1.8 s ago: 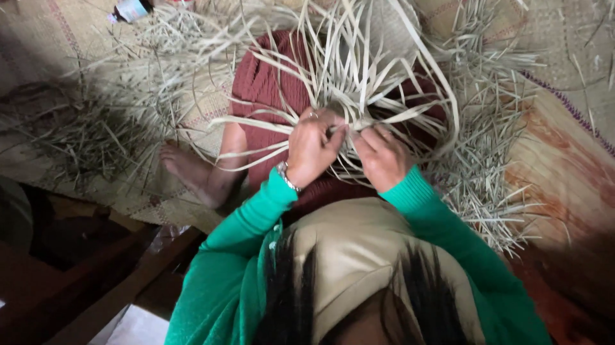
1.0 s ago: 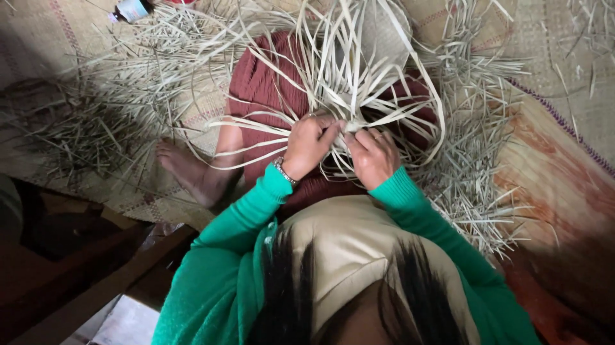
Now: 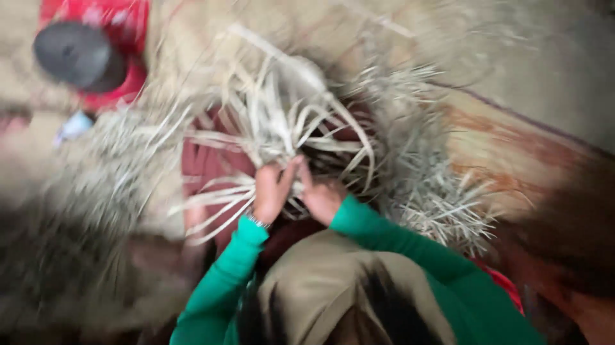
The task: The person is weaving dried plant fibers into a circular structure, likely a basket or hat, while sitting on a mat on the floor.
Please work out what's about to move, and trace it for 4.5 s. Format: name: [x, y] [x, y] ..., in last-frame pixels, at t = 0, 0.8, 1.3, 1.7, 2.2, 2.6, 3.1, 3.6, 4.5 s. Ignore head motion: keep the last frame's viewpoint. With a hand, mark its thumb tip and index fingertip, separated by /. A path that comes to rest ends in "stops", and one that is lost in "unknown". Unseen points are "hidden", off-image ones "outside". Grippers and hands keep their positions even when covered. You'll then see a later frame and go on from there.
partly woven straw piece with loose strands: [286, 163] [295, 170] [288, 163] [282, 165] [282, 176] [279, 176] [278, 169] [291, 166] [294, 170]
left hand: [298, 158]/[283, 183] [277, 186]/[277, 185] [265, 182]/[266, 175] [267, 172]/[271, 176] [246, 192]/[242, 178] [170, 162]/[148, 130] [254, 175]/[254, 164] [280, 172]/[279, 168] [280, 179]/[285, 172]
right hand: [304, 198]/[304, 165] [298, 208]/[304, 192] [294, 198]/[292, 194] [289, 195]/[291, 192] [291, 197]/[294, 193] [293, 205]/[287, 201] [298, 192]/[298, 189] [293, 197]/[296, 197] [296, 207]/[299, 205]

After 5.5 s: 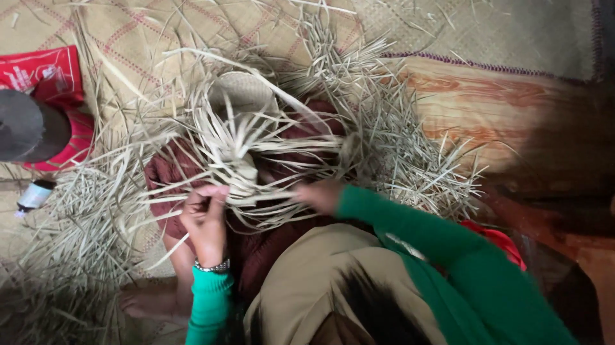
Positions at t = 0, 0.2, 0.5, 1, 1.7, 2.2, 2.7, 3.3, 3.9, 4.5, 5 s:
partly woven straw piece with loose strands: [241, 180] [237, 183] [236, 182] [234, 186] [238, 183] [237, 184] [228, 191] [228, 184] [236, 186] [241, 187] [237, 191]
left hand: [228, 189]/[223, 191] [223, 189]/[217, 192] [229, 191]/[222, 200] [228, 191]/[222, 206] [243, 186]/[241, 197] [244, 187]/[242, 197] [237, 194]/[233, 193] [238, 182]/[238, 192] [248, 195]/[219, 199] [233, 190]/[219, 193] [226, 196]/[223, 203]
right hand: [304, 204]/[298, 198] [370, 208]/[364, 194] [346, 216]/[324, 180] [241, 192]/[241, 182] [249, 194]/[250, 184] [250, 197]/[251, 187] [267, 159]/[262, 154] [234, 187]/[234, 184] [127, 314]/[103, 312] [262, 169]/[256, 168] [251, 183]/[241, 182]

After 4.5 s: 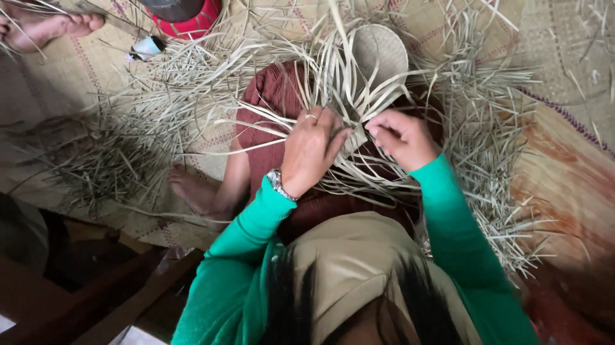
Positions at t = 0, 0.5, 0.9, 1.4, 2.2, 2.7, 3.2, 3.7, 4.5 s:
partly woven straw piece with loose strands: [353, 135] [341, 137] [340, 140] [343, 139] [339, 142] [339, 140] stops
left hand: [351, 132]/[336, 128] [332, 136]/[323, 141] [335, 135]/[328, 141] [344, 135]/[338, 141] [331, 148]/[331, 152] [331, 151]/[336, 153] [332, 153]/[330, 159] [332, 154]/[335, 156] [333, 147]/[336, 148]
right hand: [375, 131]/[371, 128] [356, 138]/[350, 132] [350, 141]/[346, 136] [352, 143]/[350, 138] [344, 150]/[343, 141] [348, 149]/[343, 139] [367, 138]/[345, 142] [345, 146]/[346, 142] [382, 137]/[383, 135]

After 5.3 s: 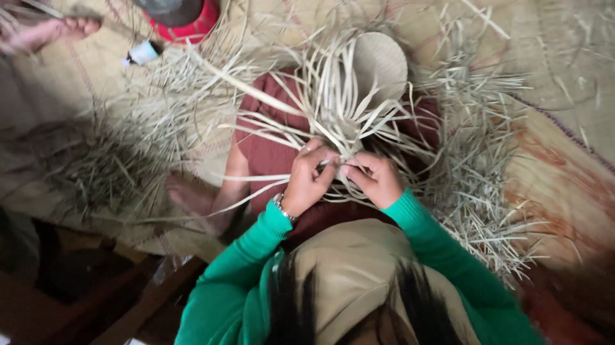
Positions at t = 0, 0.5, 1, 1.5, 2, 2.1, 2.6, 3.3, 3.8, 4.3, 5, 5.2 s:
partly woven straw piece with loose strands: [345, 151] [337, 150] [343, 164] [340, 157] [341, 158] [338, 159] [344, 157] [340, 158] [340, 157] [339, 157] [343, 155] [344, 154]
left hand: [336, 160]/[337, 162] [330, 164]/[332, 168] [339, 179]/[336, 175] [335, 168]/[332, 173] [332, 164]/[333, 171] [331, 158]/[331, 167] [341, 166]/[340, 172] [348, 169]/[337, 171] [341, 164]/[336, 172] [336, 163]/[335, 174] [339, 168]/[338, 172] [347, 170]/[343, 172]
right hand: [346, 172]/[349, 170] [335, 177]/[342, 172] [360, 164]/[354, 162] [358, 147]/[354, 136] [350, 163]/[351, 162] [347, 176]/[349, 172] [389, 149]/[386, 150] [351, 156]/[353, 164] [347, 149]/[351, 151] [341, 180]/[345, 173] [354, 170]/[354, 173] [357, 160]/[354, 161]

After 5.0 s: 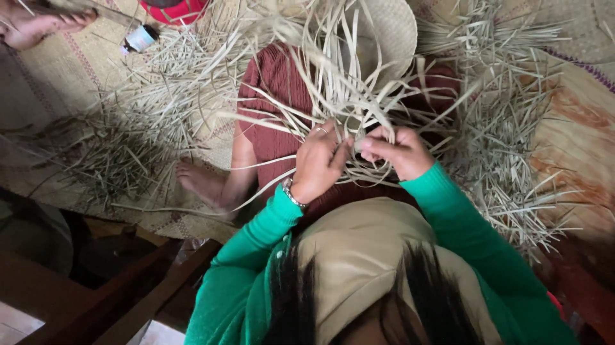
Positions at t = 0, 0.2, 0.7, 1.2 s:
right hand: [366, 142]/[366, 146] [368, 131]/[366, 132] [360, 126]/[366, 123] [357, 131]/[363, 125]

